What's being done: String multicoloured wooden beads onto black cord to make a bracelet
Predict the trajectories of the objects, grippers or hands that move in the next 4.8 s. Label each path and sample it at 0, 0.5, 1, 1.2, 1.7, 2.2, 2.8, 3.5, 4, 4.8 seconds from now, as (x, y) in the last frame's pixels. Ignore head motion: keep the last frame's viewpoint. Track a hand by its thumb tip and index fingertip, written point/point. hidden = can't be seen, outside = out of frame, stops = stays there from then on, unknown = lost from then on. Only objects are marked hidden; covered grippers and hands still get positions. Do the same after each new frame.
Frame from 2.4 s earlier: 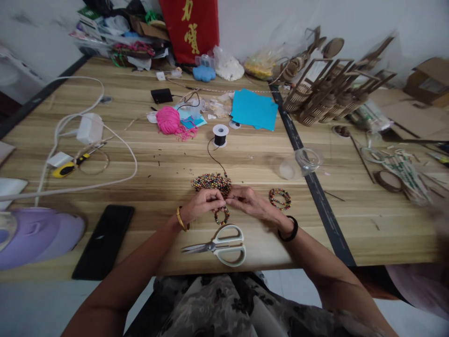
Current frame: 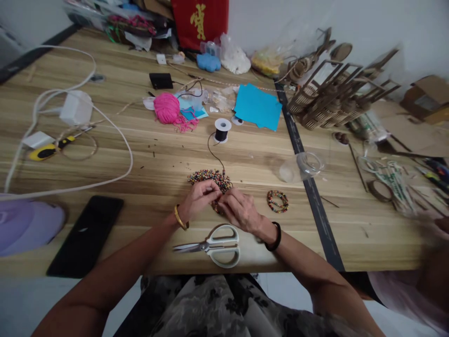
left hand: (225, 194)/(219, 196) (225, 194)/(221, 197) (225, 195)/(217, 199) (222, 195)/(217, 199) (224, 193)/(221, 199) (224, 200)/(220, 198) (222, 201)/(220, 195) (223, 198)/(219, 197) (226, 208)/(225, 207) (227, 205)/(226, 209)
right hand: (221, 204)/(220, 205) (225, 203)/(223, 202) (225, 202)/(223, 202) (224, 202)/(222, 203) (226, 202)/(225, 203) (226, 203)/(224, 202) (226, 202)/(223, 203) (224, 206)/(221, 205) (228, 200)/(217, 191) (240, 190)/(236, 204)

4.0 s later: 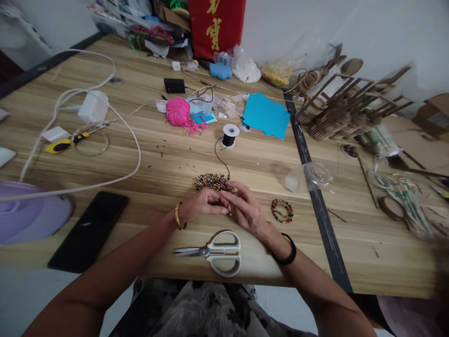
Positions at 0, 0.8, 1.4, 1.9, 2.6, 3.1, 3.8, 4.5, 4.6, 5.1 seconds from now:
left hand: (230, 213)/(229, 212) (231, 210)/(229, 215) (229, 213)/(224, 218) (227, 212)/(224, 217) (232, 207)/(233, 215) (234, 213)/(232, 217) (229, 199)/(223, 201) stops
right hand: (232, 205)/(222, 196) (245, 196)/(241, 210) (243, 197)/(245, 213) (243, 195)/(246, 211) (248, 189)/(247, 204) (247, 188)/(239, 200) (230, 209)/(229, 201) (230, 209)/(225, 206) stops

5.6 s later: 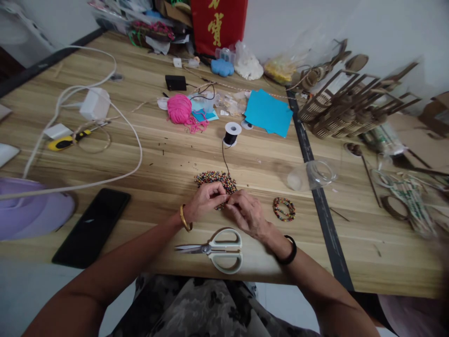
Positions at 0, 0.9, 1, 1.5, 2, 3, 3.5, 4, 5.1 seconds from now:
multicoloured bead bracelet: (220, 203) (223, 199) stops

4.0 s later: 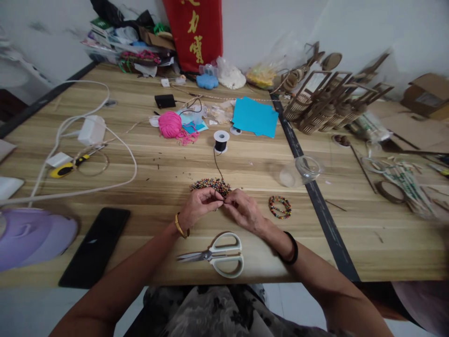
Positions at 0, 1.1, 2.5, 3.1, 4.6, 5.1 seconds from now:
multicoloured bead bracelet: (220, 200) (217, 201) (219, 202) (221, 202) (209, 197) (203, 197)
white-handled scissors: (214, 255) (214, 255) (214, 255) (214, 255) (213, 256) (223, 239)
left hand: (225, 205)/(222, 201) (222, 201)/(217, 198) (224, 205)/(220, 203) (224, 204)/(222, 196) (214, 188)/(215, 190) (208, 184)/(210, 185)
right hand: (226, 206)/(226, 207) (223, 214)/(223, 218) (225, 208)/(223, 202) (226, 204)/(226, 204) (223, 257)/(215, 250) (235, 248)/(215, 234)

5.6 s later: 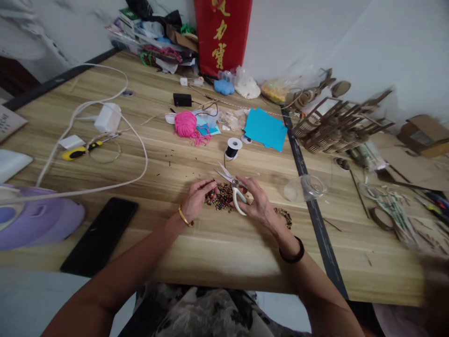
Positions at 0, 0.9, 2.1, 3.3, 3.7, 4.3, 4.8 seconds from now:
white-handled scissors: (235, 186) (232, 195) (231, 193) (235, 192) (241, 197) stops
left hand: (219, 184)/(220, 184) (221, 187)/(222, 187) (219, 186)/(222, 192) (214, 180)/(217, 178) (215, 182)/(221, 178) (221, 189)/(228, 183) (222, 189)/(229, 184)
right hand: (233, 201)/(235, 179) (234, 204)/(230, 187) (233, 200)/(229, 187) (234, 201)/(233, 188) (244, 209)/(236, 200) stops

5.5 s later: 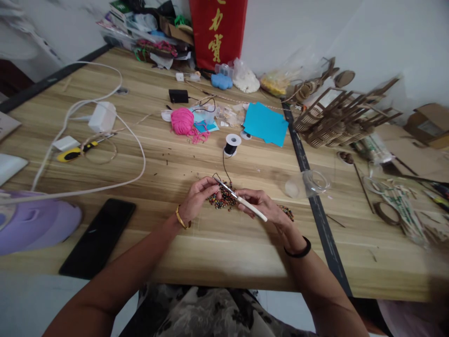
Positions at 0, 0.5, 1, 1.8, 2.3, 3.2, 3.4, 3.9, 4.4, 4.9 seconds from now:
multicoloured bead bracelet: (216, 196) (212, 192) (201, 181) (220, 200) (226, 203) stops
white-handled scissors: (238, 198) (240, 191) (233, 218) (222, 227) stops
left hand: (219, 187)/(220, 187) (217, 184)/(214, 183) (202, 173)/(200, 170) (225, 199)/(223, 195) (230, 205)/(228, 203) (227, 203)/(226, 200) (227, 203)/(227, 199) (227, 202)/(227, 199) (227, 203)/(227, 201) (228, 206)/(229, 203)
right hand: (238, 209)/(230, 201) (240, 204)/(234, 193) (239, 222)/(229, 214) (224, 225)/(227, 224) (230, 205)/(229, 204) (233, 205)/(233, 204) (233, 205)/(233, 204) (232, 205)/(232, 203) (230, 206)/(230, 201) (231, 206)/(228, 204)

